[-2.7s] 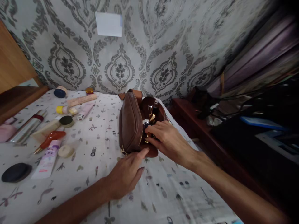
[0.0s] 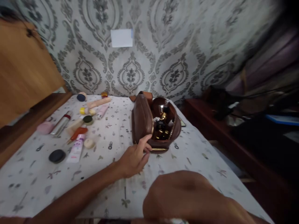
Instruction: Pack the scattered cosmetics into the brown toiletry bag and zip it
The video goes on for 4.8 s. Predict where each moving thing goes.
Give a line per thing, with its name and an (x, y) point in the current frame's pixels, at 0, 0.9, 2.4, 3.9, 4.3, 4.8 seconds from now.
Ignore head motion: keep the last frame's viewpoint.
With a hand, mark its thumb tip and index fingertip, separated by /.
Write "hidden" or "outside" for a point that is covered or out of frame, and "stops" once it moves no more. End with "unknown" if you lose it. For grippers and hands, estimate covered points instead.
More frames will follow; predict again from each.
orange bottle with gold tip: (78, 133) (75, 133) (103, 143) (136, 150) (160, 154) (200, 130)
left hand: (148, 154)/(151, 135) (71, 136)/(69, 139) (98, 129)/(94, 135) (131, 148)/(129, 152) (152, 156)/(149, 153) (158, 155)/(163, 144)
right hand: outside (104, 153)/(103, 153) (105, 149)/(107, 140) (127, 150)/(128, 147) (156, 151)/(157, 157) (207, 123)/(210, 125)

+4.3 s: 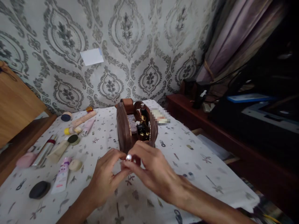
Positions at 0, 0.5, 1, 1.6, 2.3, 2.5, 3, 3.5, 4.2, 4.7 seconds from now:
orange bottle with gold tip: (133, 160) (152, 131) (135, 135) hidden hidden hidden hidden hidden hidden hidden
left hand: (129, 163)/(126, 161) (138, 160)/(142, 147) (136, 160)/(141, 145) (136, 161)/(140, 146) (135, 163)/(140, 147) (135, 163)/(139, 147) (134, 162)/(138, 144) (133, 162)/(138, 145) (131, 162)/(135, 146) (97, 156)/(103, 153)
right hand: (125, 159)/(129, 164) (157, 123)/(162, 124) (137, 128)/(139, 131) (138, 131)/(136, 133) (140, 132)/(137, 133) (139, 133)/(138, 133) (139, 124)/(141, 131) (138, 130)/(135, 133) (136, 130)/(133, 135) (102, 175)/(107, 183)

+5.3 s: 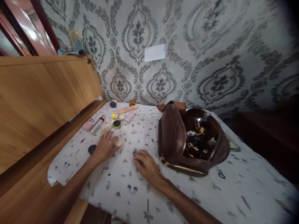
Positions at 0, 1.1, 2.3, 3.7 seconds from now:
left hand: (117, 146)/(118, 140) (107, 131)/(104, 127) (104, 146)/(101, 140) (107, 129)/(109, 127)

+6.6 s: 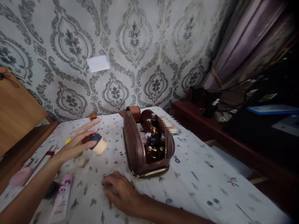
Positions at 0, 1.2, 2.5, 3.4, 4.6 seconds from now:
peach jar with navy lid: (98, 144) (103, 184) stops
left hand: (96, 140)/(99, 135) (108, 179)/(107, 170) (106, 185)/(106, 168) (102, 182)/(104, 168) (102, 190)/(106, 163)
right hand: (107, 193)/(101, 188) (105, 187)/(108, 170) stops

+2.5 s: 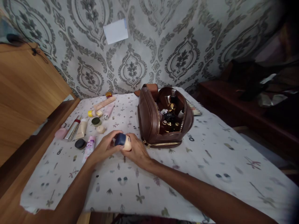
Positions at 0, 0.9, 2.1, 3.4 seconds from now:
right hand: (122, 148)/(124, 137) (123, 149)/(124, 138) (122, 149)/(124, 138) (119, 156)/(122, 144)

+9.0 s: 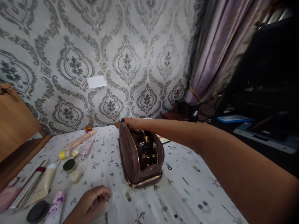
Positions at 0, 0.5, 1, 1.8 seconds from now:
left hand: (107, 201)/(110, 199) (107, 201)/(110, 199) (108, 201)/(110, 201) (105, 202)/(105, 203)

